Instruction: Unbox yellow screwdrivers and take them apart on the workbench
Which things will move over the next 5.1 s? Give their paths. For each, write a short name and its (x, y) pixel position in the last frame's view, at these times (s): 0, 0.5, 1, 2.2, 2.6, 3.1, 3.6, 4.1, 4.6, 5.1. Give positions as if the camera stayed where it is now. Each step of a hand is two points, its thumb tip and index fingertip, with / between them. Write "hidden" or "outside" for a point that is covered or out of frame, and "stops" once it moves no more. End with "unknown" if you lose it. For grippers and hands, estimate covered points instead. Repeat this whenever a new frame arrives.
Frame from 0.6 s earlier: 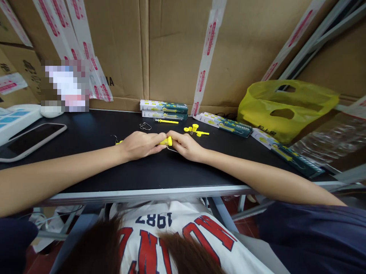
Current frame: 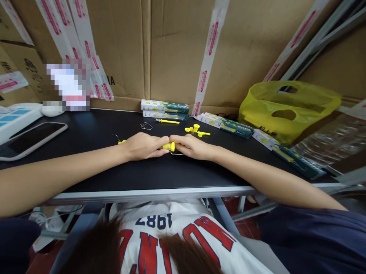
yellow plunger rod with hook: (139, 144) (139, 143) (138, 144) (134, 140) (133, 140) (133, 141) (131, 141) (132, 140) (136, 140) (137, 141)
yellow end cap: (170, 147) (170, 145) (169, 144) (166, 137) (167, 135) (167, 136) (168, 136) (168, 134) (170, 137) (171, 137)
bent metal wire clip: (176, 154) (174, 152) (173, 151) hidden hidden hidden hidden hidden (172, 147) (174, 147)
left hand: (165, 152)/(162, 146) (164, 149)/(161, 146) (165, 149)/(161, 144) (164, 142)/(160, 136) (164, 141)/(161, 135) (165, 141)/(162, 135) (166, 141)/(161, 135) (166, 139)/(161, 133) (168, 143)/(162, 135) (169, 143)/(162, 136)
right hand: (173, 147)/(176, 150) (173, 145)/(171, 148) (171, 143)/(169, 147) (169, 146)/(172, 147) (168, 146)/(172, 149) (168, 147)/(172, 149) (167, 146)/(172, 150) (170, 140)/(172, 147) (171, 140)/(168, 136) (171, 139)/(169, 139)

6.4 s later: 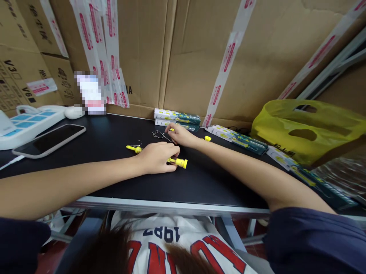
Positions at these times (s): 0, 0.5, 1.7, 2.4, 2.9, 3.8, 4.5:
yellow plunger rod with hook: (145, 153) (145, 150) (142, 146) (139, 146) stops
yellow end cap: (182, 163) (182, 161) (189, 151) (190, 147) (192, 143) (185, 144) (186, 148)
clear plastic tube: (171, 161) (172, 159) (170, 149) (168, 149) (164, 148) (156, 145) (156, 145)
bent metal wire clip: (166, 137) (159, 133) stops
slim yellow plastic clip: (171, 161) (171, 159) (170, 150) hidden hidden hidden hidden
left hand: (175, 165)/(174, 159) (181, 167)/(173, 157) (176, 154)/(171, 149) (177, 153)/(178, 150) (179, 155)/(185, 147) (186, 178)/(176, 168) (185, 168)/(175, 164)
right hand: (170, 133)/(166, 132) (162, 125)/(164, 130) (188, 156)/(188, 149) (191, 150)/(188, 146) (192, 145)/(188, 143) (186, 143)/(184, 145) (185, 149)/(186, 148)

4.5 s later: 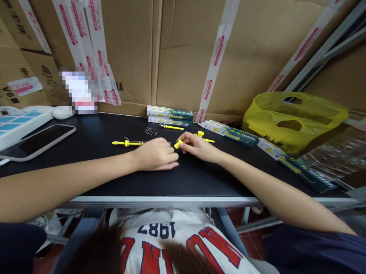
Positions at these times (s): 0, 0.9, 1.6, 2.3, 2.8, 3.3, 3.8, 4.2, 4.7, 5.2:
yellow end cap: (178, 144) (198, 128) (199, 134) stops
left hand: (177, 163)/(168, 160) (173, 152)/(171, 152) (175, 154)/(172, 152) (175, 153)/(173, 152) (175, 154)/(174, 153) stops
right hand: (177, 144)/(179, 143) (200, 130)/(197, 125) (210, 135)/(203, 125) (205, 128)/(202, 127) (203, 128)/(203, 130) (201, 129)/(203, 131) (203, 137)/(200, 136) (205, 135)/(202, 132) (204, 136)/(202, 132) (209, 138)/(211, 136)

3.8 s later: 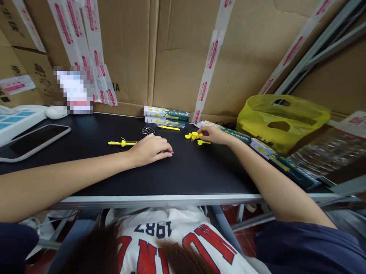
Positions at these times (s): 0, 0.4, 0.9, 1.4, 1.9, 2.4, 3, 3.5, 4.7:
yellow plunger rod with hook: (127, 143) (127, 143) (127, 143) (127, 143) (127, 143) (127, 143) (127, 143) (133, 143) (155, 140)
clear plastic tube: hidden hidden hidden hidden hidden hidden hidden (156, 145) (179, 137)
slim yellow plastic clip: hidden hidden hidden hidden hidden hidden hidden (154, 145) (178, 137)
left hand: (172, 155)/(170, 154) (172, 155)/(170, 155) (172, 156)/(170, 154) (172, 156)/(170, 155) (173, 155)/(170, 155) (173, 153)/(169, 155) (172, 151)/(171, 149) (157, 150)/(155, 142) (165, 141)/(160, 141)
right hand: (199, 138)/(196, 136) (200, 135)/(198, 133) (200, 137)/(198, 133) (205, 139)/(207, 136) (194, 139)/(199, 140) (174, 155)/(173, 153) (194, 143)/(193, 142) (190, 141)/(187, 138) (189, 140)/(188, 135)

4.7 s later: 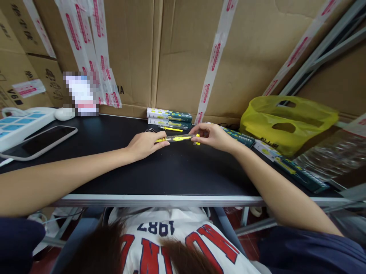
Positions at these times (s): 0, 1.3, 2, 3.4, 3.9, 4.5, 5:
yellow plunger rod with hook: (158, 141) (156, 142) (151, 145) stops
clear plastic tube: (182, 138) (215, 115) hidden (174, 130) stops
slim yellow plastic clip: (181, 139) (170, 146) (169, 145) (173, 156) stops
left hand: (168, 142)/(163, 142) (166, 143)/(163, 142) (163, 142)/(160, 143) (119, 115)/(114, 114) (119, 115)/(114, 114) (119, 116)/(114, 114) (146, 108)/(142, 114)
right hand: (191, 141)/(190, 136) (234, 99)/(231, 100) (158, 130)/(157, 128) unknown

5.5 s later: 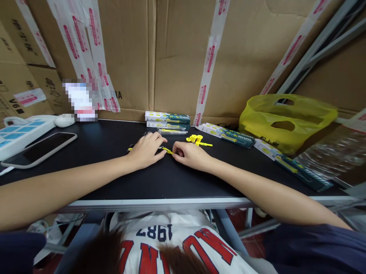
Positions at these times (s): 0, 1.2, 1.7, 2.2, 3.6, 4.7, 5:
yellow plunger rod with hook: (146, 150) (152, 145) (152, 149) (150, 148) (153, 151) (176, 158) (178, 156)
slim yellow plastic clip: (169, 151) (175, 143) (174, 149) (174, 149) (204, 143) (208, 145) (208, 145)
left hand: (166, 150)/(166, 144) (169, 145)/(168, 147) (170, 148)/(170, 149) (169, 148)/(168, 148) (169, 151)/(169, 147) (175, 170)/(178, 177) (174, 169)/(178, 174)
right hand: (175, 156)/(175, 155) (175, 145)/(178, 148) (172, 145)/(177, 150) (168, 153)/(175, 152) (208, 147)/(209, 147) (174, 153)/(166, 139) (178, 149)/(174, 144)

